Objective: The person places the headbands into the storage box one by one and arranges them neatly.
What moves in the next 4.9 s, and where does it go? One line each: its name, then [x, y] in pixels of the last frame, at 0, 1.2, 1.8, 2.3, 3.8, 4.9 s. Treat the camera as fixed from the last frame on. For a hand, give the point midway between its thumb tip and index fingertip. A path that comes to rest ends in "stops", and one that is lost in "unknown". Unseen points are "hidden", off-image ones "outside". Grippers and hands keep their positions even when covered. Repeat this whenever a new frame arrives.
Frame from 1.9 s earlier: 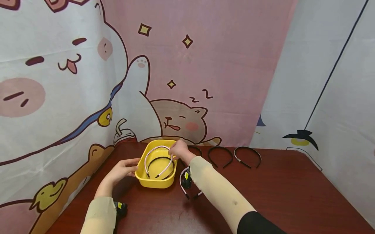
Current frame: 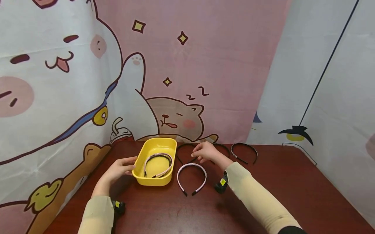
right hand: [196, 155] [210, 169] [207, 173] [208, 174] [211, 173] [214, 168]

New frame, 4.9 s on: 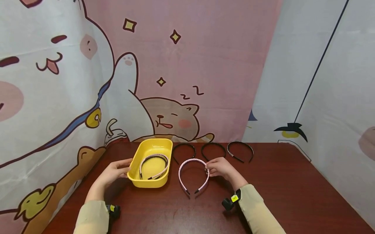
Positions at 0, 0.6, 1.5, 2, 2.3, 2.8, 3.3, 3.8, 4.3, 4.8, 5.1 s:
pink ribbed headband: [194, 175] [195, 173] [195, 170] [196, 169] [195, 166] [193, 162] [190, 158] [188, 157] [185, 154] [178, 153] [175, 152]
right hand: [210, 167] [211, 166] [211, 162] [212, 162] [211, 159] [209, 155] [206, 152] [205, 150] [201, 148] [195, 147] [191, 147]

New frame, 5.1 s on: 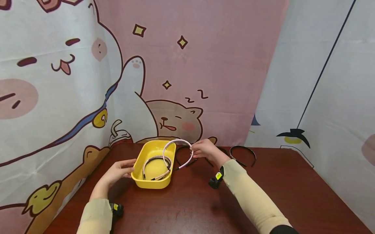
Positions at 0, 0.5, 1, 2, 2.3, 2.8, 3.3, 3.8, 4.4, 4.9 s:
pink ribbed headband: [178, 153] [172, 154] [167, 154] [158, 157] [157, 159] [155, 161] [156, 167] stops
right hand: [195, 149] [189, 149] [183, 149] [174, 151] [173, 153] [170, 156] [171, 157] [172, 154] [180, 146] [196, 141]

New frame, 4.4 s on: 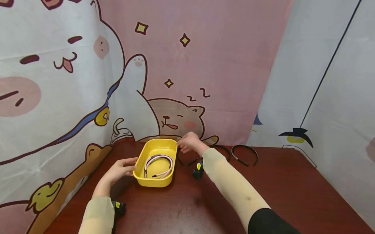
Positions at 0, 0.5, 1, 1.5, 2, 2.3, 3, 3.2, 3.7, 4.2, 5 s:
right hand: [182, 145] [198, 140] [216, 137] [232, 137] [246, 137] [255, 139] [260, 146] [259, 147] [258, 150] [258, 152] [259, 153]

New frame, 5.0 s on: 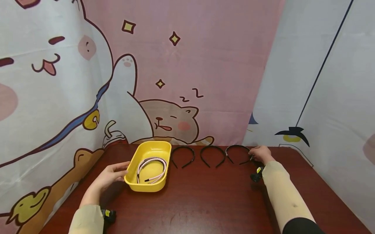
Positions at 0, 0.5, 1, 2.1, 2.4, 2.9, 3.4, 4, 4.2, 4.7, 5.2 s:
black headband with silver trim: [238, 155] [239, 155] [238, 157] [239, 151] [239, 150] [238, 151] [235, 153] [230, 153] [228, 153] [226, 154] [222, 154]
right hand: [255, 154] [254, 153] [255, 153] [256, 148] [256, 147] [254, 146] [251, 148] [246, 147] [243, 147] [241, 147] [238, 147]

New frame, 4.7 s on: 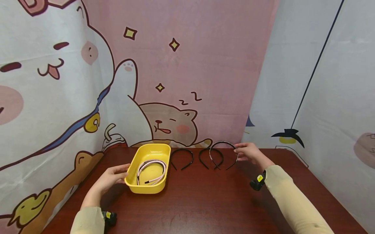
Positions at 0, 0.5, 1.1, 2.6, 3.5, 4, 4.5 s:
black headband with silver trim: [224, 155] [221, 155] [218, 154] [211, 155] [207, 158] [203, 160] [198, 161]
right hand: [239, 149] [236, 148] [233, 148] [225, 149] [222, 150] [218, 152] [212, 154]

